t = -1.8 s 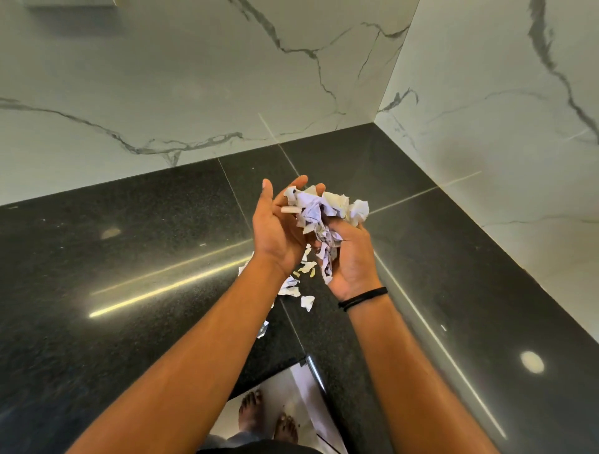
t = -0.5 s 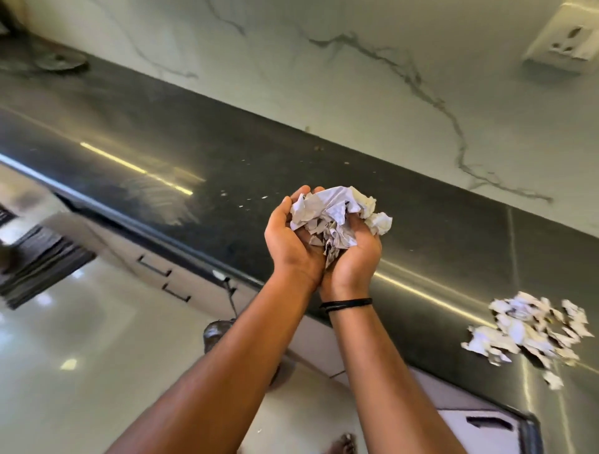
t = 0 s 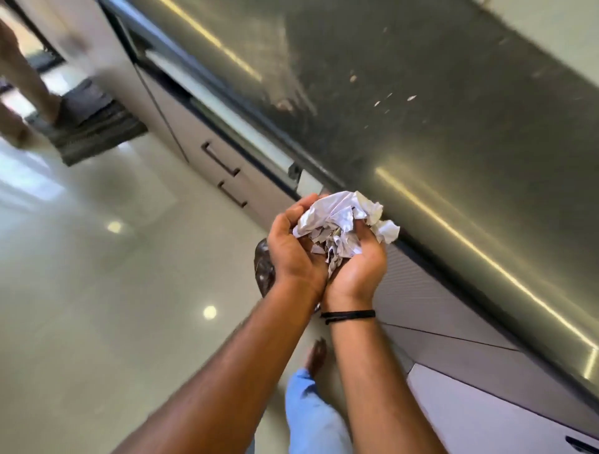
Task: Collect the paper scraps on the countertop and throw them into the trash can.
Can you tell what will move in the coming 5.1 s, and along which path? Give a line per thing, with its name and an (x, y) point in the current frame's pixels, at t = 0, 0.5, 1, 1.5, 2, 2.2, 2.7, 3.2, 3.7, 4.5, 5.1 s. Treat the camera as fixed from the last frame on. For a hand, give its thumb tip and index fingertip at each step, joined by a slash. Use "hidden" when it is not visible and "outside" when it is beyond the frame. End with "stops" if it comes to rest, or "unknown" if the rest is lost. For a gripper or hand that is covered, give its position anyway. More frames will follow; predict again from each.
bunch of crumpled paper scraps: (341, 225) (298, 283) (304, 283) (304, 279) (305, 289) stops
left hand: (306, 216)/(320, 204) (274, 278)/(281, 272) (285, 282)/(287, 278) (282, 274)/(288, 272) (275, 270)/(284, 270) (277, 265)/(290, 265) (458, 213)/(482, 228) outside outside outside outside
right hand: (351, 220)/(346, 209) (293, 275)/(289, 273) (294, 284)/(293, 282) (305, 270)/(304, 277) (315, 261)/(306, 267) (311, 249)/(297, 257) (572, 223)/(514, 217) outside outside outside outside

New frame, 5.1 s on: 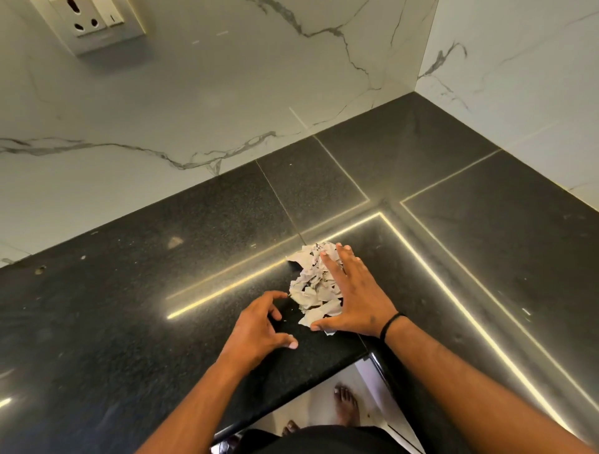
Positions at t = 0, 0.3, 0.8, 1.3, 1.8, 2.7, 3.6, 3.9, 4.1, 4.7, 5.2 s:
pile of torn paper scraps: (316, 284) (311, 284) (319, 264) (305, 264) (315, 256) (342, 229) (317, 204) (291, 212) (247, 229) outside outside
left hand: (299, 345)/(290, 297) (299, 289)/(280, 266) (316, 258)/(322, 270) (290, 276)/(290, 261) (309, 319)/(277, 274) (321, 214)/(309, 204) (280, 186)/(299, 176) (252, 201)/(270, 185) (199, 227)/(218, 207) outside outside
right hand: (313, 326)/(325, 250) (305, 337)/(318, 257) (301, 287)/(314, 240) (310, 281)/(311, 265) (317, 263)/(319, 258) (331, 217)/(326, 214) (356, 173)/(330, 170) (325, 194)/(305, 184) (278, 211)/(257, 201) outside outside

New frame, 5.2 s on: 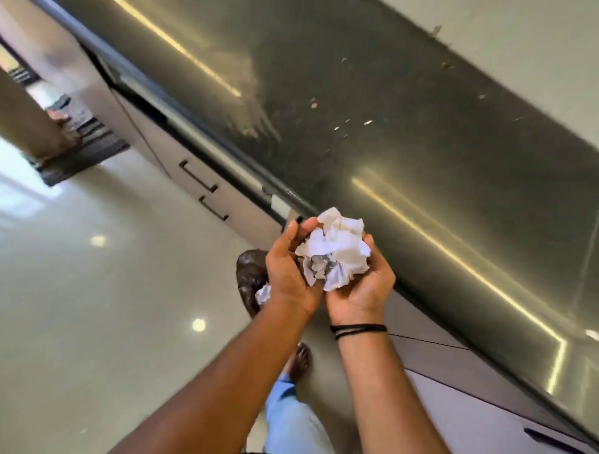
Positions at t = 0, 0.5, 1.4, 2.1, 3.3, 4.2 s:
pile of torn paper scraps: (333, 250) (287, 300) (278, 293) stops
left hand: (300, 229)/(320, 230) (266, 289)/(279, 288) (262, 295)/(261, 290) (371, 267)/(384, 273) outside outside
right hand: (358, 236)/(341, 223) (292, 292)/(280, 286) (298, 295)/(297, 293) (402, 278)/(384, 272) outside outside

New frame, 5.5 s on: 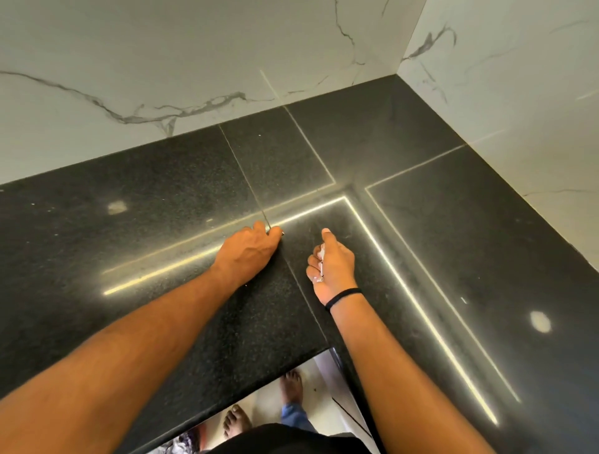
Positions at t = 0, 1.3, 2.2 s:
small bunch of paper bits: (320, 262) outside outside
left hand: (270, 239)/(268, 235) outside outside
right hand: (321, 233)/(324, 252) (9, 336)/(3, 378) outside

